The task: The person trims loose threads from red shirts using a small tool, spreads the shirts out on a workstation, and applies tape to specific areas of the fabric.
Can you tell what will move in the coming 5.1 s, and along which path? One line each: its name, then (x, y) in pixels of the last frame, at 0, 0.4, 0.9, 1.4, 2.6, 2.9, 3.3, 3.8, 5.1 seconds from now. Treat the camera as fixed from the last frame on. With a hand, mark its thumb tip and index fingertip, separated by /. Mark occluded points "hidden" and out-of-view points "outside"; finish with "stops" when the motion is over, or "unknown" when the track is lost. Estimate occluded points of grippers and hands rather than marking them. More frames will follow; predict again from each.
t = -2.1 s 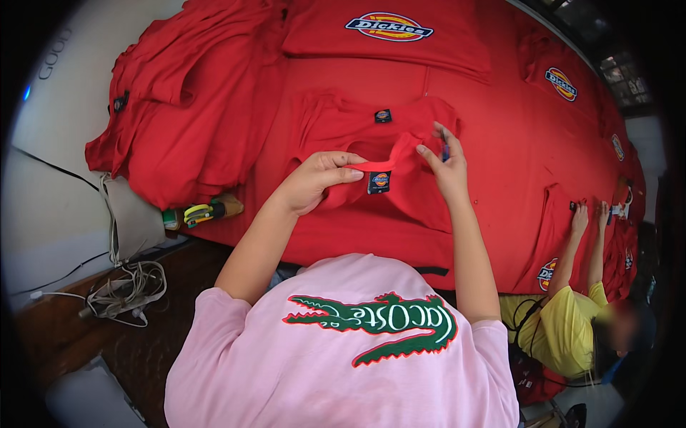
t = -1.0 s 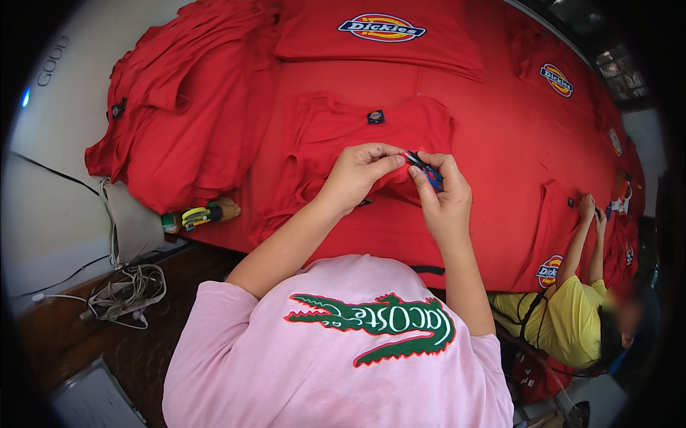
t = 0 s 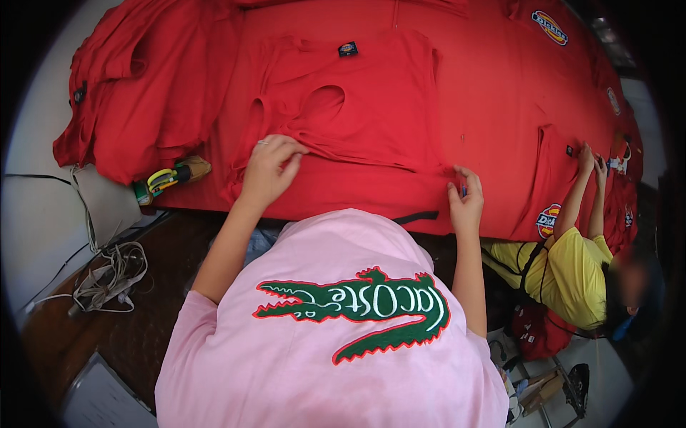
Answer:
red Dickies tank top: (354, 155) (367, 163) (371, 174) (391, 169) (338, 162) (319, 163) (321, 121) (310, 133) (304, 154)
blue thread snips: (463, 188) (456, 171) (472, 189) (476, 174) (492, 171) (393, 151) outside (391, 60) (327, 175)
left hand: (298, 157)/(302, 152) (344, 147)/(344, 140) (329, 134)/(328, 126) (382, 153)/(384, 144) (245, 205)/(240, 195) (255, 199)/(241, 186) (226, 150)/(224, 153) (248, 120)/(243, 104) (306, 176)/(294, 175)
right hand: (450, 183)/(456, 169) (441, 174)/(448, 168) (456, 191)/(453, 185) (467, 171)/(464, 165) (475, 172)/(485, 168) (376, 156)/(391, 140) outside (382, 61)/(371, 53) (314, 181)/(321, 164)

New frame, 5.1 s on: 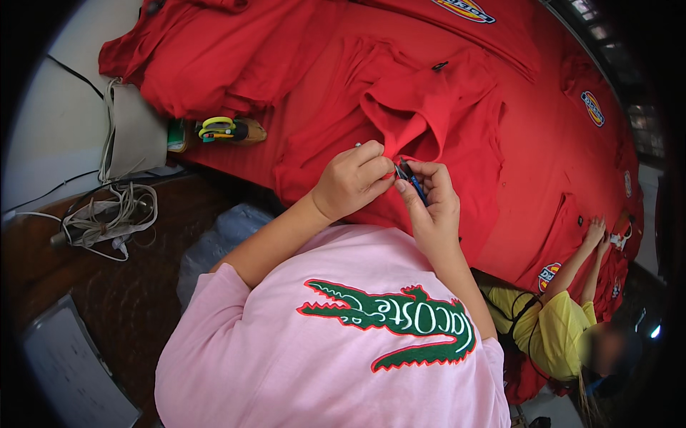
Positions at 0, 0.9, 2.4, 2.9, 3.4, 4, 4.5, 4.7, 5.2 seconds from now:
red Dickies tank top: (397, 155) (399, 169) (368, 149) (355, 139) (359, 176) (399, 185) (405, 157) (409, 156) (439, 172)
blue thread snips: (413, 182) (434, 171) (439, 172) (420, 182) (394, 196) (432, 200) (527, 208) (500, 221) (521, 231)
left hand: (389, 176)/(384, 171) (390, 178)/(385, 167) (392, 152)/(390, 150) (368, 162)/(361, 147) (359, 168)/(357, 158) (398, 181)/(402, 170) (278, 135)/(295, 127) (299, 158)/(303, 153) (281, 163)/(295, 159)
right hand: (400, 183)/(410, 170) (414, 166)/(411, 154) (405, 162)/(409, 158) (382, 160)/(379, 158) (378, 216)/(381, 206) (420, 201)/(429, 190) (518, 196)/(522, 196) (490, 211)/(496, 211) (513, 225)/(516, 224)

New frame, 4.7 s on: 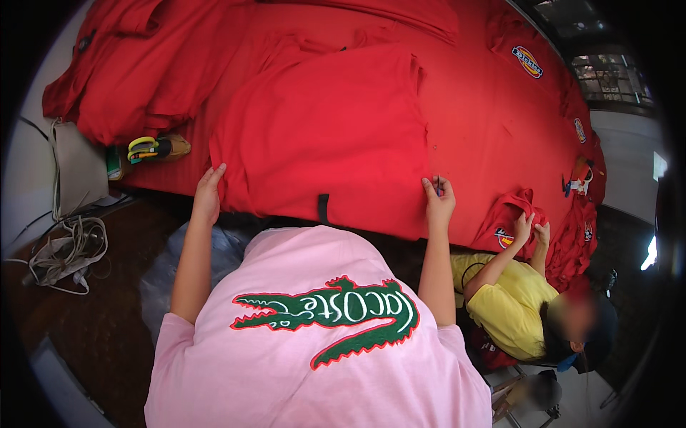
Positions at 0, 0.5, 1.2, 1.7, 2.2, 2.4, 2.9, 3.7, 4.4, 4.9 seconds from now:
red Dickies tank top: (327, 139) (354, 147) (356, 101) (324, 119) (325, 112) (328, 96) (302, 84) (283, 92) (335, 123) (332, 141)
blue thread snips: (438, 186) (465, 190) (437, 135) (446, 183) (452, 187) stops
left hand: (221, 163)/(227, 158) (200, 170)/(215, 165) (285, 116)/(291, 86) (225, 156)/(210, 136) (310, 143)/(307, 125) (343, 141)/(341, 117) (178, 96)/(188, 74) (158, 124)/(156, 114) (263, 129)/(264, 113) (272, 176)/(273, 172)
right hand: (425, 178)/(432, 177) (449, 185)/(452, 184) (436, 134)/(432, 124) (441, 181)/(452, 171) (393, 150)/(395, 140) (411, 135)/(409, 136) (493, 171)/(496, 161) (457, 161)/(456, 153) (411, 164)/(413, 155) (395, 207)/(396, 201)

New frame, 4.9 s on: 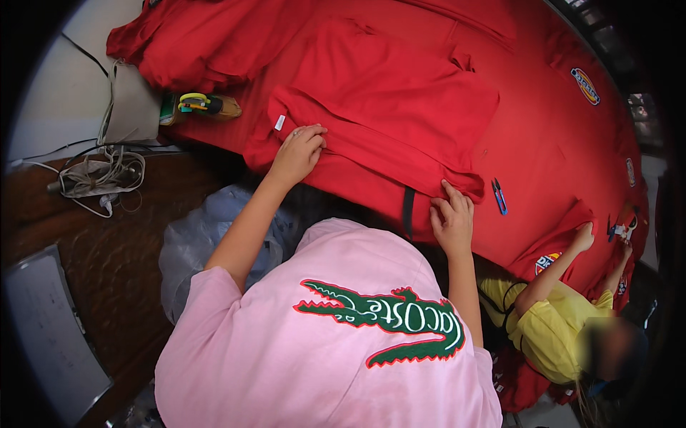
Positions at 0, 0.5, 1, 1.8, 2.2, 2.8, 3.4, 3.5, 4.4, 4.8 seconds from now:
red Dickies tank top: (386, 123) (375, 113) (385, 95) (278, 101) (305, 175) (348, 248) outside outside (68, 190) (368, 100)
left hand: (319, 147)/(322, 143) (330, 156)/(326, 148) (347, 78)/(356, 66) (319, 128)/(330, 109) (222, 157)/(245, 141) (217, 195)/(219, 172) unknown
right hand: (439, 205)/(440, 198) (425, 153)/(431, 140) (415, 102)/(451, 27) (341, 96)/(265, 50) (496, 202)/(497, 183) (453, 324)/(451, 318) unknown

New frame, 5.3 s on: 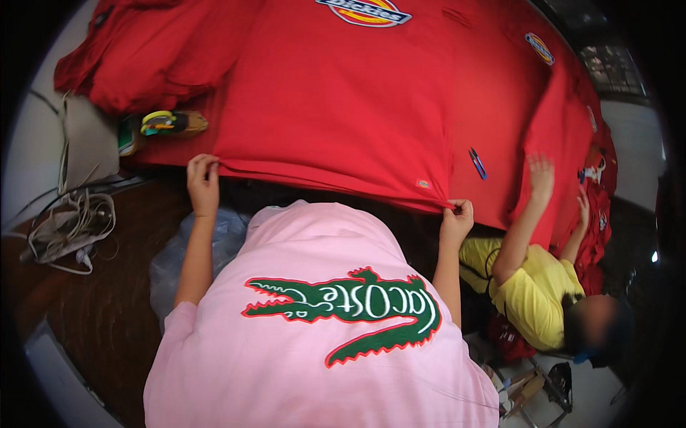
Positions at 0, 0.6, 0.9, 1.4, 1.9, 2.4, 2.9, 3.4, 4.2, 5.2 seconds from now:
red Dickies tank top: (343, 91) (348, 93) (339, 138) (346, 130) (352, 129) (359, 131) (359, 134) (360, 133) (355, 129) (356, 128)
blue thread snips: (478, 164) (478, 164) (478, 164) (478, 164) (485, 152) (387, 163) (413, 164) (447, 164) (418, 156) (432, 160)
left hand: (215, 164)/(213, 159) (217, 165)/(214, 147) (196, 243)/(205, 238) (270, 102)/(260, 96) (279, 94)/(265, 89) (330, 160)/(335, 137) (300, 137)/(308, 128) (393, 147)/(397, 136) (412, 145)/(410, 147) (417, 146)/(416, 151)
right hand: (447, 207)/(450, 204) (441, 205)/(440, 184) (426, 274)/(416, 274) (476, 174)/(482, 162) (487, 154)/(490, 149) (385, 162)/(390, 141) (419, 166)/(410, 143) (433, 155)/(437, 152) (415, 152)/(423, 150) (426, 156)/(432, 153)

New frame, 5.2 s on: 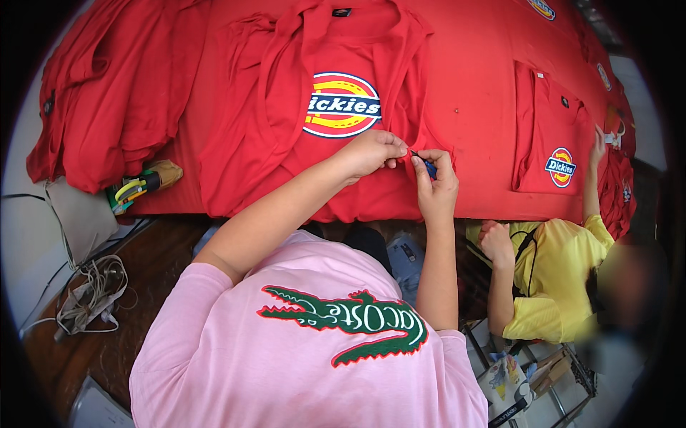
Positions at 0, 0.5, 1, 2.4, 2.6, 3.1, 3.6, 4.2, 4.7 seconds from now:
red Dickies tank top: (338, 134) (342, 138) (326, 149) (322, 168) (325, 170) (320, 170) (324, 174) (328, 166) (296, 198)
blue thread snips: (426, 164) (434, 157) (490, 171) (470, 153) (453, 142) (413, 120) (460, 132) (438, 130) hidden
left hand: (406, 150)/(407, 153) (369, 145)/(360, 127) (217, 166)/(204, 158) (255, 147)/(243, 131) (244, 157)/(240, 151) (246, 129)/(256, 122) (249, 124)/(258, 114) (226, 133)/(247, 137) (160, 192)/(178, 188)
right hand: (417, 160)/(425, 155) (420, 152)/(430, 152) (468, 163)/(478, 172) (440, 163)/(441, 164) (441, 232)/(444, 228) (415, 90)/(418, 97) (455, 96)/(455, 105) (435, 94)/(427, 97) (512, 190)/(504, 188)

